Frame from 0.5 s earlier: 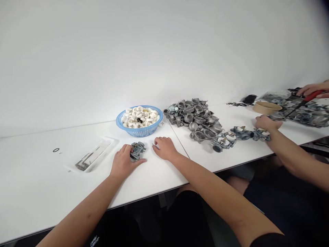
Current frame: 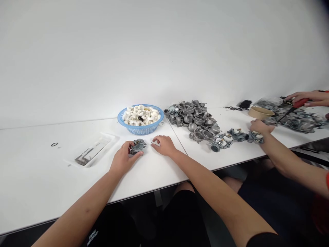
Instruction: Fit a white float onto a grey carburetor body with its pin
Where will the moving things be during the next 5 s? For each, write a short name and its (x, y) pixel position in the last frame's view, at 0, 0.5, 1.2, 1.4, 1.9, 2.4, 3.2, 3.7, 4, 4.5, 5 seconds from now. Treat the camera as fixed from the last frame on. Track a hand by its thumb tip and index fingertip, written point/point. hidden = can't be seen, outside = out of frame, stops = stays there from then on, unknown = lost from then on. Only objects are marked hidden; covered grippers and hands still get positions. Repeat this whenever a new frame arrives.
grey carburetor body: (137, 147) (138, 147) (138, 147) (138, 147) (138, 147) (138, 148) (142, 149) (141, 148) (140, 148) (140, 148) (143, 151)
white plastic float: hidden hidden (138, 114) (138, 109) (130, 136) (137, 146) (136, 144) (126, 142) (122, 139) (119, 135) (134, 144)
left hand: (142, 151)/(133, 146) (132, 109)/(128, 110) (142, 115)/(139, 112) (141, 115)/(136, 113) (129, 138)/(132, 133) (136, 147)/(138, 144) (138, 148)/(134, 144) (126, 137)/(130, 138) (128, 134)/(125, 139) (127, 135)/(126, 133) (139, 150)/(139, 141)
right hand: (152, 144)/(154, 143) (154, 141)/(153, 144) (154, 141)/(153, 142) (154, 136)/(155, 135) (151, 137)/(149, 131) (141, 149)/(138, 138) (137, 158)/(142, 138) (138, 155)/(141, 141) (138, 156)/(141, 141) (141, 153)/(141, 141) (147, 152)/(149, 137)

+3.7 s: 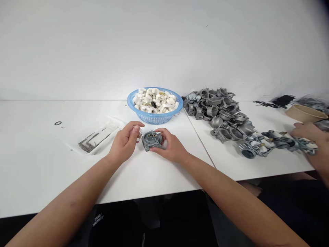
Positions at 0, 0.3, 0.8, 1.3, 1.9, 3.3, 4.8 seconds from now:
white plastic float: (138, 133) (133, 128) (130, 123) (148, 136) (149, 138) (148, 142) (148, 141)
left hand: (138, 126)/(142, 127) (141, 124)/(136, 128) (140, 124)/(137, 121) (153, 145)/(153, 133) (153, 149)/(155, 133) (152, 150)/(154, 138) (153, 147)/(154, 137)
right hand: (151, 150)/(155, 132) (151, 151)/(155, 132) (155, 149)/(155, 132) (163, 148)/(165, 128) (155, 152)/(154, 134) (154, 155)/(151, 135) (154, 156)/(153, 134)

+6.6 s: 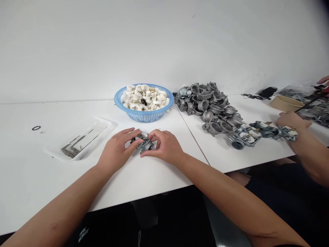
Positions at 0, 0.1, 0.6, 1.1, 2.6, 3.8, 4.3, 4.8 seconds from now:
thin metal float pin: (159, 129) (159, 129) (159, 129) (159, 129) hidden (168, 126) (169, 126) (160, 133)
left hand: (142, 140)/(142, 133) (142, 140)/(140, 136) (145, 143)/(141, 140) (141, 142)/(135, 135) (141, 146)/(137, 136) (143, 148)/(138, 138) (142, 146)/(139, 137) (142, 147)/(141, 137)
right hand: (140, 158)/(149, 141) (139, 158)/(150, 142) (140, 157)/(150, 143) (144, 151)/(147, 145) (143, 154)/(150, 147) (162, 127)/(163, 126) (168, 126)/(169, 127) (162, 131)/(162, 134)

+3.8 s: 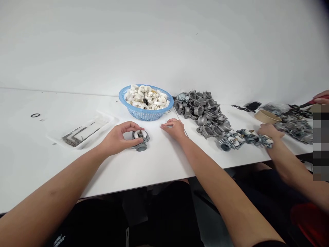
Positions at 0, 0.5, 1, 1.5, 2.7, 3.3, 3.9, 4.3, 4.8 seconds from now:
grey carburetor body: (141, 141) (141, 140) (141, 140) (141, 140) (137, 139) (133, 134) (133, 133) (132, 134) (129, 132)
white plastic float: (140, 134) (140, 134) (141, 134) (140, 134) (137, 132) (131, 127) (131, 127) (130, 129) (126, 127)
thin metal float pin: (167, 126) (167, 125) (158, 131) (150, 135) (150, 129) hidden hidden hidden hidden
left hand: (144, 141)/(140, 132) (145, 139)/(141, 132) (144, 140)/(143, 132) (144, 140)/(143, 131) (140, 138)/(138, 128) (136, 131)/(133, 124) (135, 131)/(132, 125) (134, 133)/(132, 126) (132, 130)/(130, 124)
right hand: (160, 126)/(161, 125) (166, 126)/(166, 127) (160, 130)/(159, 132) (153, 135)/(152, 135) (151, 131)/(151, 129) (147, 126)/(148, 122) (149, 128)/(153, 126) (135, 132)/(132, 115) (131, 126)/(132, 115)

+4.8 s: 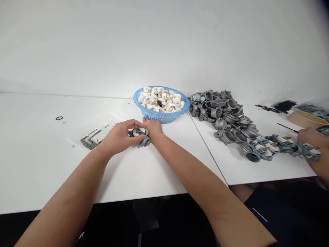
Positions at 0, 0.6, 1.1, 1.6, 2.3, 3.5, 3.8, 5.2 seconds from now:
thin metal float pin: hidden hidden hidden hidden hidden hidden (148, 107) (146, 132)
blue basket of white floats: (161, 104) (161, 105) (161, 105) (161, 105) (162, 105) (172, 106) stops
left hand: (145, 137)/(143, 129) (145, 137)/(142, 130) (146, 138)/(142, 124) (100, 154)/(96, 149) (115, 144)/(112, 137) (147, 121)/(145, 121) (148, 109)/(142, 113) (145, 137)/(141, 128)
right hand: (143, 130)/(144, 119) (148, 132)/(150, 130) (155, 132)/(160, 130) (154, 134)/(161, 127) (167, 117)/(168, 116) (179, 118)/(180, 116) (173, 114)/(177, 106) (145, 133)/(146, 133)

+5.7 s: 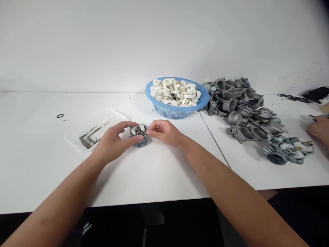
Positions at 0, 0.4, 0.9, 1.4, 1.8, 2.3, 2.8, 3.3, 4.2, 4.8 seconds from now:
thin metal float pin: (147, 132) (145, 134) (145, 136) stops
right hand: (146, 134)/(150, 134) (146, 136)/(149, 136) (146, 137)/(149, 138) (146, 136)/(148, 138) (147, 136)/(149, 137) (148, 137)/(148, 138) (148, 137)/(148, 138) (148, 139)/(148, 140) (151, 136)/(151, 141) (148, 137)/(148, 140)

